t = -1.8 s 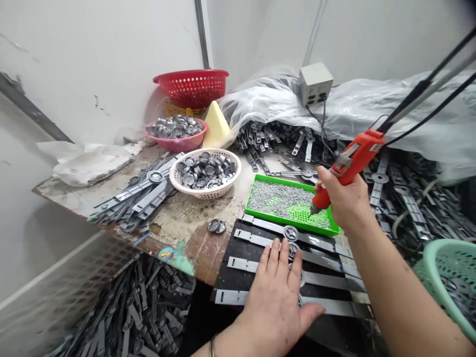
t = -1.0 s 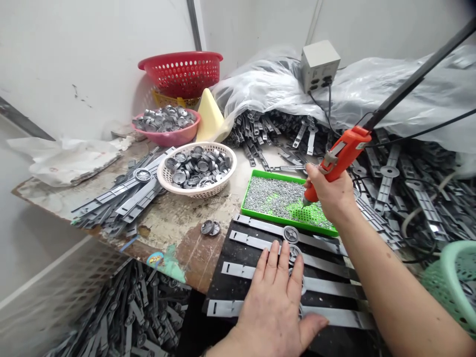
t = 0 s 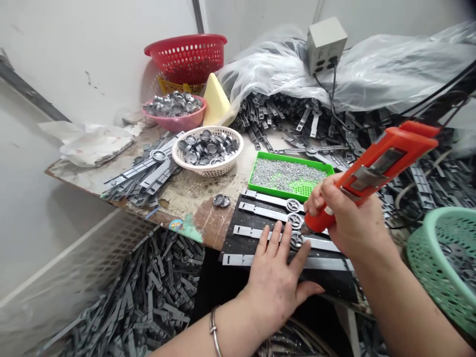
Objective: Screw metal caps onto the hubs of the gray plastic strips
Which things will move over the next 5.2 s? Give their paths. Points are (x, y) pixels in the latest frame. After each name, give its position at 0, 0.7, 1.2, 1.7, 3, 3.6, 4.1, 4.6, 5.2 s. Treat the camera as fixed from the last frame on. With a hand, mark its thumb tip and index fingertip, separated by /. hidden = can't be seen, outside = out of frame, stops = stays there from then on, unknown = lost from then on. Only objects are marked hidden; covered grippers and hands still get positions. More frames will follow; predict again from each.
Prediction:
orange electric screwdriver: (370, 176) (373, 182) (374, 181) (371, 182) (371, 185) (363, 180) (357, 177) (351, 133) (349, 140)
left hand: (324, 292)/(310, 242) (320, 289)/(309, 242) (321, 291)/(308, 242) (320, 289)/(309, 242) (320, 288)/(308, 241) (311, 271)/(309, 240) stops
right hand: (318, 185)/(325, 195) (320, 192)/(327, 203) stops

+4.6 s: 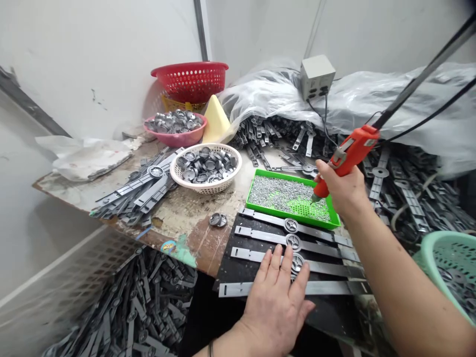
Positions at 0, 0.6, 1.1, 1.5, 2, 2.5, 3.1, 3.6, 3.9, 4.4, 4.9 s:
orange electric screwdriver: (347, 159) (345, 164) (346, 165) (346, 165) (380, 151) (426, 226) (471, 286) (455, 272) (402, 251) (385, 251) hidden
right hand: (316, 161)/(327, 167) (318, 166)/(324, 173) (319, 167)/(325, 176) (318, 168)/(324, 176) (344, 151)/(349, 165) (381, 222)/(372, 235) (402, 281)/(386, 279) (362, 263)/(369, 277) (331, 250)/(339, 260) (318, 252)/(327, 258) unknown

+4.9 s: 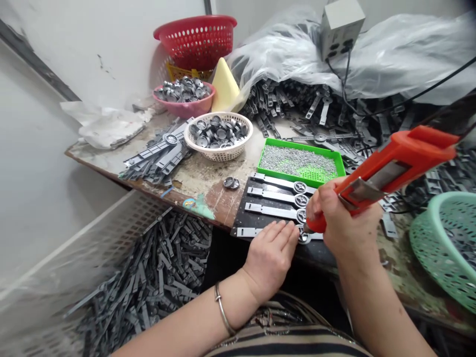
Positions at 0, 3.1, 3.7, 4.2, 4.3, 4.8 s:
orange electric screwdriver: hidden hidden hidden (370, 191) (377, 184) (420, 178)
left hand: (295, 243)/(300, 232) (161, 140)/(153, 133) (171, 138)/(163, 131) (193, 129)/(191, 114) (210, 131)/(211, 112) (310, 163)/(320, 154)

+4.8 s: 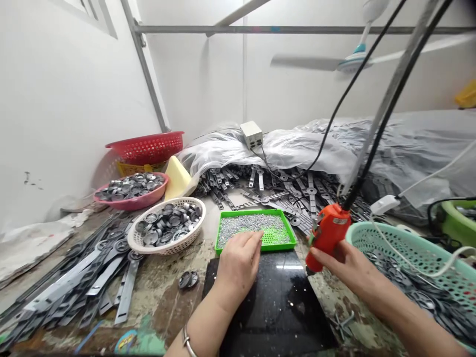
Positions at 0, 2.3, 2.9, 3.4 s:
bunch of gray plastic strips: hidden (263, 199) (291, 211) (286, 206)
left hand: (258, 243)/(264, 232) (295, 254)/(295, 259) stops
right hand: (313, 248)/(311, 245) (267, 200)/(269, 196) (294, 218)/(298, 208) (296, 219)/(290, 200)

